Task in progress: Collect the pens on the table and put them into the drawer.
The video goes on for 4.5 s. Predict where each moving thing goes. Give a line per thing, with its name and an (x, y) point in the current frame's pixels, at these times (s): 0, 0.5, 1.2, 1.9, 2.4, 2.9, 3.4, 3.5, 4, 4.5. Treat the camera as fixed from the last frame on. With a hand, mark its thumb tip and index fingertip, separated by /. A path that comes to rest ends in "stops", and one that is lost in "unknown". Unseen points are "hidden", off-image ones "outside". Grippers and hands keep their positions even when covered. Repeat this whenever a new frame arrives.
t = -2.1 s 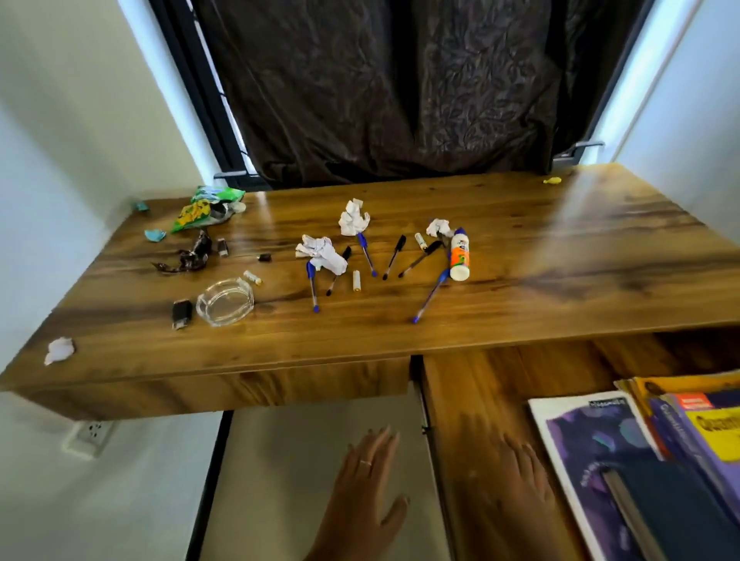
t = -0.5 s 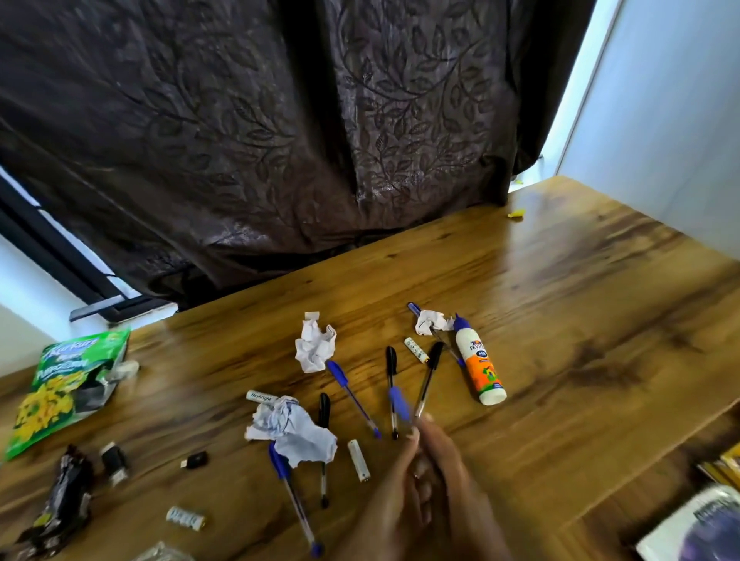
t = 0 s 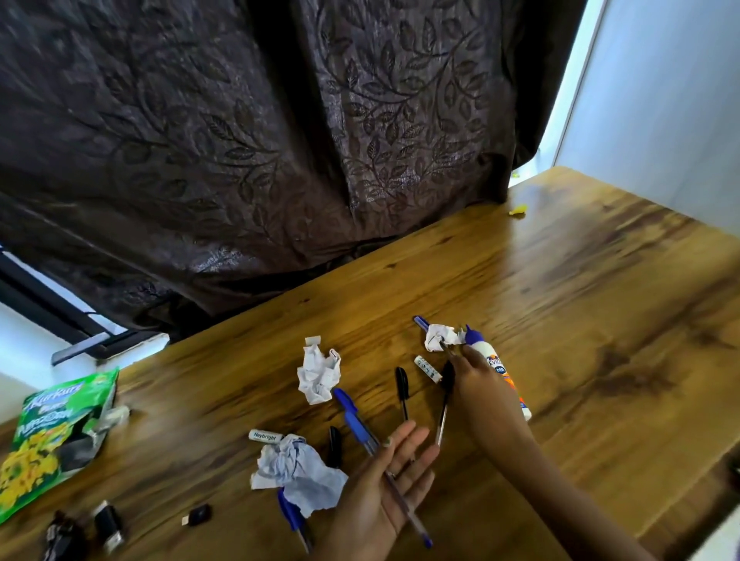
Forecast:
blue ballpoint pen: (391, 484) (383, 478) (382, 463) (359, 466) (368, 470) (323, 466) (319, 474) (319, 472) (286, 479) (285, 492)
blue ballpoint pen: (445, 348) (449, 351) (415, 384) (365, 460) (375, 464) (332, 460) (328, 468) (326, 465) (294, 471) (294, 485)
black ballpoint pen: (444, 404) (444, 404) (444, 404) (448, 381) (432, 398) (336, 456) (332, 463) (328, 460) (297, 464) hidden
black ballpoint pen: (405, 405) (405, 405) (405, 405) (405, 405) (405, 405) (407, 413) (363, 408) (339, 450) (312, 456) hidden
blue ballpoint pen: (362, 425) (362, 425) (362, 425) (362, 425) (362, 425) (362, 425) (362, 425) (362, 425) (364, 418) (305, 460)
left hand: (395, 441)/(421, 431) (389, 442)/(415, 431) (382, 424)/(412, 416) (366, 433)/(383, 408) (380, 438)/(397, 418) (331, 433)/(347, 410) (326, 444)/(347, 420) (328, 438)/(349, 417) (295, 445)/(309, 420) (298, 454)/(316, 428)
right hand: (466, 368)/(453, 342) (467, 360)/(461, 344) (437, 404)/(428, 391) (446, 449)/(451, 400) (441, 425)/(428, 384) (395, 416)/(395, 388) (368, 423)/(356, 397) (342, 449)/(325, 430) (373, 454)/(361, 428) (308, 472)/(294, 451)

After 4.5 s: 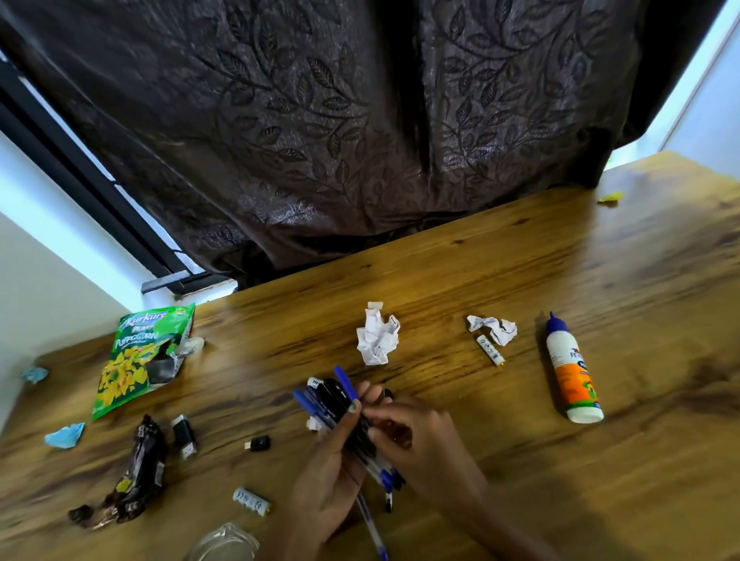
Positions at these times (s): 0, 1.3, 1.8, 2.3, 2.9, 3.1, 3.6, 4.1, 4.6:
blue ballpoint pen: (341, 440) (310, 485) (258, 535) outside outside outside outside outside hidden
blue ballpoint pen: (348, 435) (320, 482) (269, 528) outside hidden hidden hidden hidden hidden
blue ballpoint pen: (363, 414) (316, 494) outside outside hidden hidden hidden hidden hidden
black ballpoint pen: (388, 497) (342, 464) (294, 491) outside hidden hidden hidden hidden hidden
blue ballpoint pen: (367, 515) (367, 515) (367, 515) (353, 532) outside outside outside outside hidden
left hand: (360, 407)/(376, 387) (334, 455)/(348, 431) (292, 489)/(297, 459) outside/(266, 529) outside outside outside outside outside
right hand: (369, 425)/(357, 403) (309, 408)/(311, 398) (337, 461)/(341, 453) (356, 520)/(348, 499) outside outside outside outside outside

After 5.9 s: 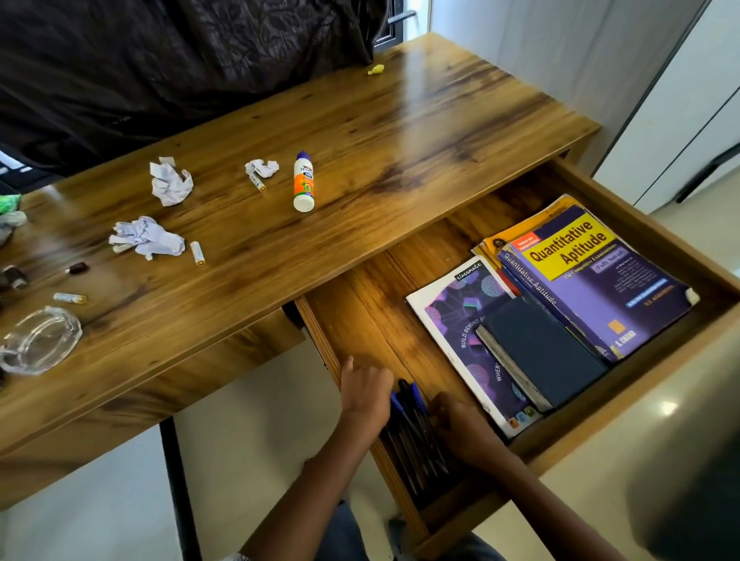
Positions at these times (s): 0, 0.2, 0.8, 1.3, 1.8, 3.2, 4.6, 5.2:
white and orange glue bottle: (303, 183) (303, 183) (303, 183) (303, 183) (303, 183) (303, 183) (297, 176) (407, 283)
left hand: (386, 393)/(389, 384) (398, 383)/(402, 368) (409, 387)/(428, 361) (402, 395)/(412, 359) (388, 393)/(392, 391) (399, 397)/(408, 387) (255, 311)/(249, 288) (247, 303)/(243, 290)
right hand: (431, 418)/(425, 407) (415, 401)/(420, 397) (442, 396)/(445, 389) (431, 406)/(429, 393) (428, 418)/(422, 391) (440, 423)/(439, 408) (291, 208)/(293, 183) (410, 313)/(401, 305)

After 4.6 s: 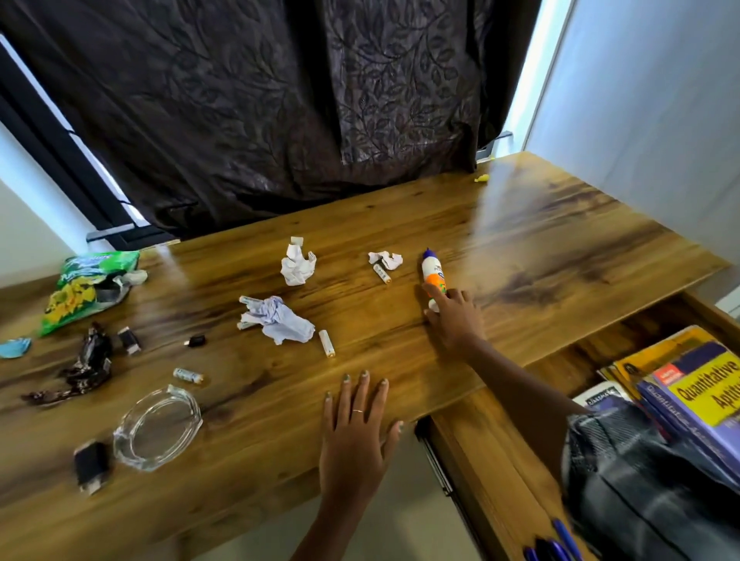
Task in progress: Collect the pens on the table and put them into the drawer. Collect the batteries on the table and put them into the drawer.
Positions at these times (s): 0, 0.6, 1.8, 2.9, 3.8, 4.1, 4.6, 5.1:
white and orange glue bottle: (434, 276) (586, 422) outside outside hidden hidden hidden hidden
wooden drawer with books: (601, 440) (601, 440) (601, 440) (571, 381) (579, 352) (602, 354) (602, 354) hidden
left hand: (394, 423)/(380, 390) (400, 418)/(376, 393) outside (538, 491)/(465, 414) (471, 410)/(465, 379) (463, 426)/(448, 389) (338, 497)/(315, 468) (301, 423)/(294, 393)
right hand: (426, 308)/(428, 282) (586, 457)/(582, 449) outside (540, 462)/(551, 408) (487, 389)/(486, 372) (492, 415)/(486, 382) (383, 448)/(370, 413) (318, 346)/(337, 322)

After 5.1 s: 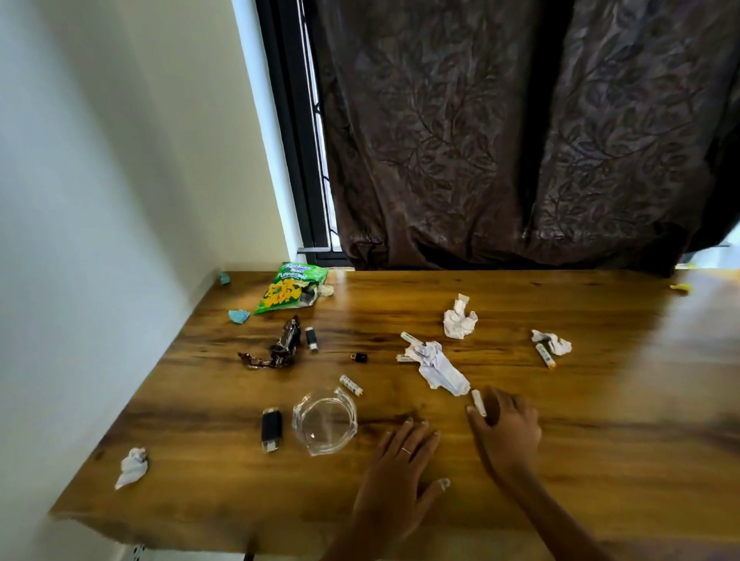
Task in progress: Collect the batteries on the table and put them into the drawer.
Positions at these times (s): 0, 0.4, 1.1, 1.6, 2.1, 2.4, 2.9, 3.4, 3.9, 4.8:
white battery: (479, 403) (482, 401) (428, 421) (401, 410) (374, 397) (380, 393) (379, 390) (362, 394) (345, 409) hidden
white battery: (546, 355) (546, 355) (545, 353) (409, 375) (373, 381) (380, 379) (379, 375) hidden hidden hidden
white battery: (410, 340) (410, 340) (410, 340) (410, 340) (410, 340) (414, 341) (386, 360) (369, 382) hidden hidden
white battery: (405, 359) (405, 359) (405, 359) (405, 359) (405, 359) (405, 359) (404, 357) (404, 356) (344, 370) hidden
large crumpled white paper: (438, 368) (438, 368) (438, 368) (438, 368) (443, 352) (469, 365) stops
left hand: (448, 477)/(439, 442) (439, 408)/(438, 394) (440, 391)/(460, 391) (399, 371)/(425, 371) (374, 364)/(394, 360) (383, 360)/(402, 360) (378, 358)/(397, 359) (358, 362)/(377, 353) (344, 373)/(364, 372) (323, 403)/(330, 412)
right hand: (471, 406)/(492, 388) (477, 402)/(482, 395) (541, 362)/(545, 348) (405, 376)/(400, 374) (434, 392)/(432, 372) (420, 339)/(414, 329) (378, 350)/(374, 348) (408, 354)/(395, 344) (343, 371)/(336, 365) (343, 386)/(346, 383)

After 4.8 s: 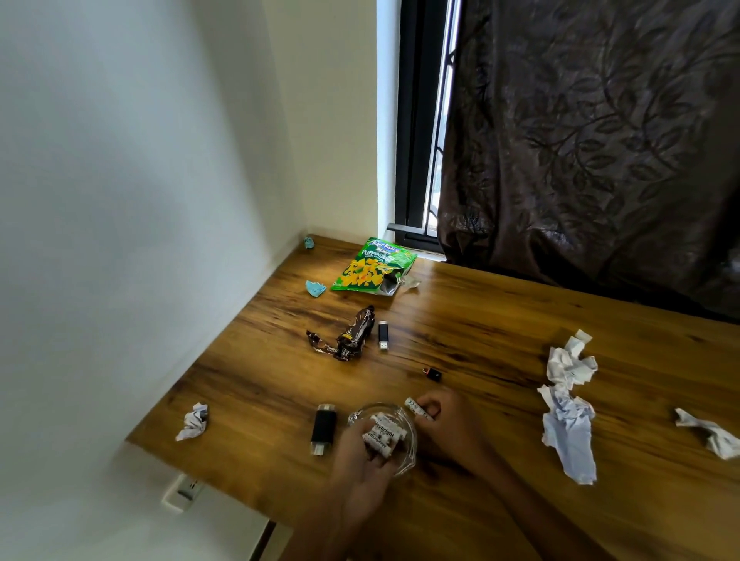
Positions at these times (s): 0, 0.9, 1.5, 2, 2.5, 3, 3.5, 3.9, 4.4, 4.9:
white battery: (417, 409) (401, 439) (389, 462) (393, 457) (393, 457) (393, 457) (393, 457) (393, 457) hidden hidden
clear glass dish: (382, 440) (382, 440) (382, 440) (382, 440) (382, 440) (382, 440) (382, 440) (382, 440) (382, 440) (381, 475)
left hand: (382, 426)/(387, 431) (355, 437)/(344, 413) (363, 448)/(345, 415) (392, 480)/(348, 446) outside/(362, 500) outside/(378, 532) outside outside outside outside
right hand: (408, 408)/(412, 404) (394, 446)/(377, 434) (388, 445)/(380, 435) (423, 557)/(406, 540) outside unknown

